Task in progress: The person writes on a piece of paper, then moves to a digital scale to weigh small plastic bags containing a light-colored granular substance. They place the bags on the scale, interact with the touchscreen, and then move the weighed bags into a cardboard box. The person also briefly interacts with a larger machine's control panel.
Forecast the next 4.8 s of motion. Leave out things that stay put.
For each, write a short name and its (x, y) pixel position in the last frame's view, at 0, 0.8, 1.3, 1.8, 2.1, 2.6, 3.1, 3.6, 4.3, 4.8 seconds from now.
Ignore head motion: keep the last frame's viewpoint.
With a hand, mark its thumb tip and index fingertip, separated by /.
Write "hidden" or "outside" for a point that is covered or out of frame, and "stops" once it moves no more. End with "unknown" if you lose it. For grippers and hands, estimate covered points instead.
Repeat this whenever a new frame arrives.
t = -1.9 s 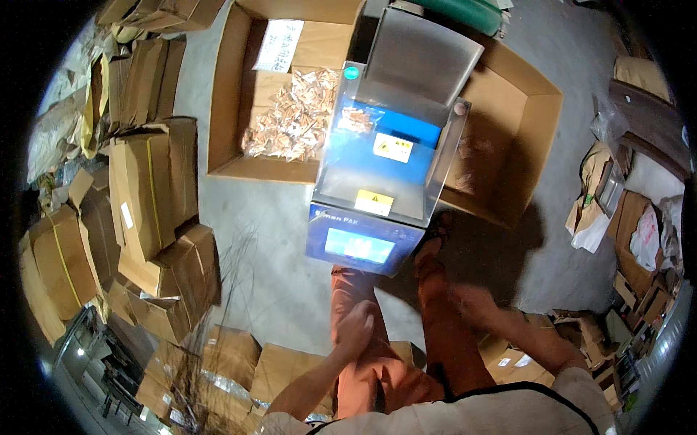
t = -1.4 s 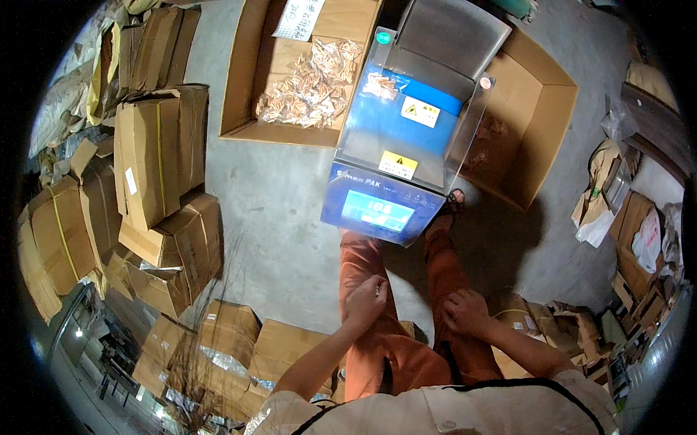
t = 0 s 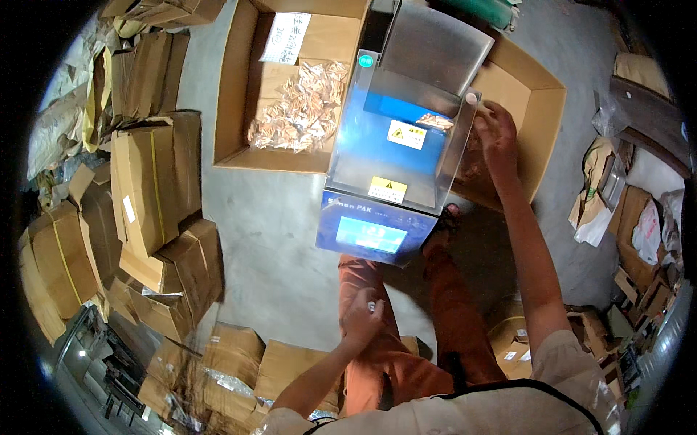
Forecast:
small clear bag of wooden dowels: hidden (437, 114) (478, 146) (432, 227) (414, 225) (389, 190) (393, 294) (396, 316) (385, 307) (389, 297)
small clear bag of wooden dowels: hidden hidden hidden (472, 172) (472, 172) (472, 172) (472, 172) (500, 124) (399, 140) hidden
left hand: (379, 302)/(375, 294) (381, 300)/(377, 290) (379, 302)/(380, 296) (431, 250)/(429, 245) (409, 241)/(410, 240) (387, 211)/(389, 209) (384, 308)/(384, 305) (389, 324)/(388, 319) (383, 317)/(380, 312) (387, 305)/(385, 300)
right hand: (470, 121)/(479, 102) (471, 122)/(468, 119) (475, 139)/(476, 134) (453, 219)/(441, 214) (436, 211)/(418, 210) (482, 172)/(479, 167) (473, 178)/(481, 163) (509, 145)/(513, 125) (485, 145)/(486, 129) (468, 136)/(462, 133)

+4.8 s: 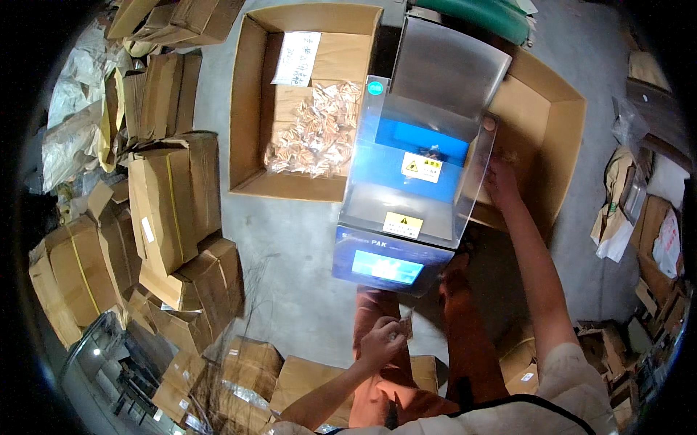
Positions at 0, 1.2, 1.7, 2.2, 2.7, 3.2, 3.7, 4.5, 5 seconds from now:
small clear bag of wooden dowels: hidden (538, 194) (514, 209) (469, 158) (425, 138) (425, 138) (474, 156) (434, 203) (434, 203)
small clear bag of wooden dowels: (512, 160) (512, 160) (512, 160) (512, 160) (512, 160) (512, 160) (512, 160) (512, 160) (491, 176)
right hand: (488, 158)/(482, 155) (533, 186)/(529, 174) (514, 192)/(488, 176) (489, 167)/(484, 150) (497, 163)/(496, 155) (492, 157)/(483, 154) (482, 160)/(477, 155) (498, 178)/(499, 170) (484, 170)/(486, 169)

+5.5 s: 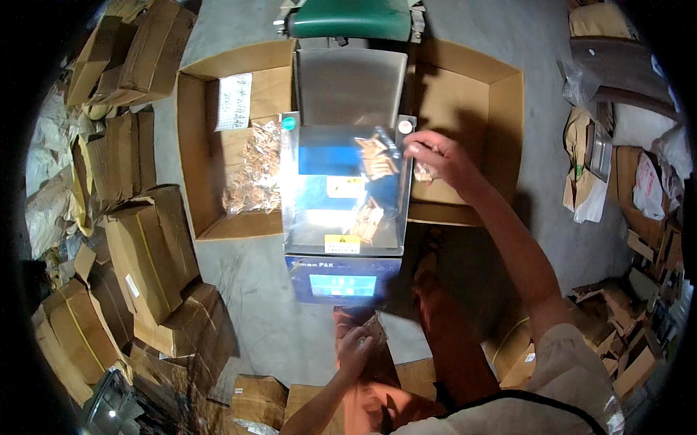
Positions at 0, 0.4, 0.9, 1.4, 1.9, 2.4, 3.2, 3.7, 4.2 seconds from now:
small clear bag of wooden dowels: (377, 154) (359, 159) (359, 159) (417, 172) (404, 199) (368, 221) stops
small clear bag of wooden dowels: (425, 171) (415, 212) (429, 199) (421, 209) (391, 278) (244, 256) (244, 256) (244, 256) (320, 275)
right hand: (416, 155)/(411, 145) (440, 193)/(427, 163) (442, 169)/(439, 172) (415, 170)/(415, 166) (423, 196)/(419, 189) (422, 129)/(417, 121) (422, 147)/(413, 151) (417, 146)/(410, 153) (425, 152)/(422, 155)

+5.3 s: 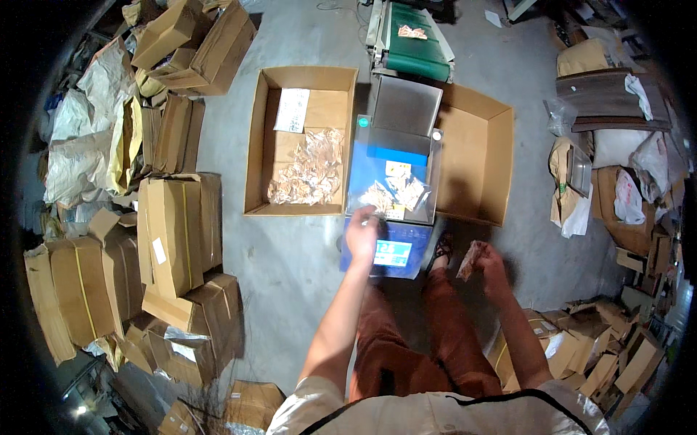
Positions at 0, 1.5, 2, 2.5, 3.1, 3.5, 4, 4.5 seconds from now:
small clear bag of wooden dowels: (472, 260) hidden hidden outside outside outside outside outside
left hand: (374, 220)/(373, 214) outside outside/(382, 434) outside outside outside outside/(315, 434) outside/(313, 434)
right hand: (477, 262)/(472, 247) outside (387, 425)/(391, 414) outside/(353, 433) outside outside/(351, 428) outside/(333, 420) outside/(334, 407)

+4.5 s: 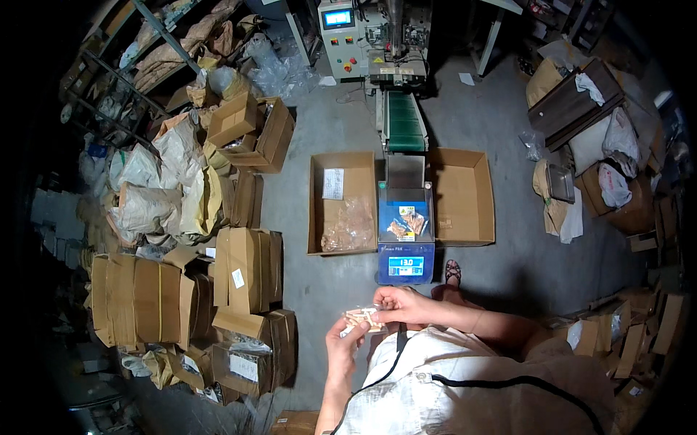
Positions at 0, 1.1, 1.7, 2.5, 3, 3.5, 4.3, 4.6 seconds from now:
small clear bag of wooden dowels: (363, 320) (365, 280) (354, 280) (388, 239) (266, 289) (192, 205) (209, 70) (244, 56)
left hand: (366, 323)/(364, 318) (363, 294)/(362, 291) (360, 287)/(360, 282) (332, 334)/(333, 326) (263, 299)/(269, 292) (191, 211)/(193, 208) (207, 72)/(208, 73) (243, 58)/(245, 58)
right hand: (374, 320)/(376, 309) (384, 278)/(378, 273) (388, 261)/(386, 259) (394, 222)/(394, 222) (275, 287)/(274, 286) (161, 200)/(164, 208) (192, 16)/(192, 32) outside/(221, 4)

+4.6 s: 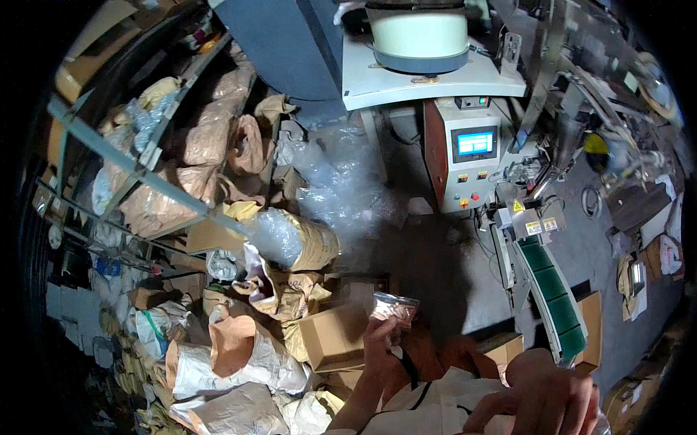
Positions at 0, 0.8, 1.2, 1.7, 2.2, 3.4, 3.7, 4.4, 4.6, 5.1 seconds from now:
small clear bag of wooden dowels: (393, 311) (417, 272) (421, 269) stops
left hand: (397, 321)/(396, 315) (413, 268)/(416, 276) (417, 267)/(419, 273) (417, 272)/(416, 276) (418, 274)/(415, 276) (422, 275)/(415, 274) (422, 275)/(416, 275) (424, 273)/(417, 273) stops
right hand: outside (486, 163)/(485, 157) (484, 163)/(482, 156) (468, 165)/(464, 156) (473, 169)/(471, 164) (475, 168)/(473, 162) (470, 171)/(467, 162) (476, 171)/(475, 166) (476, 169)/(475, 164) (486, 157)/(484, 150)

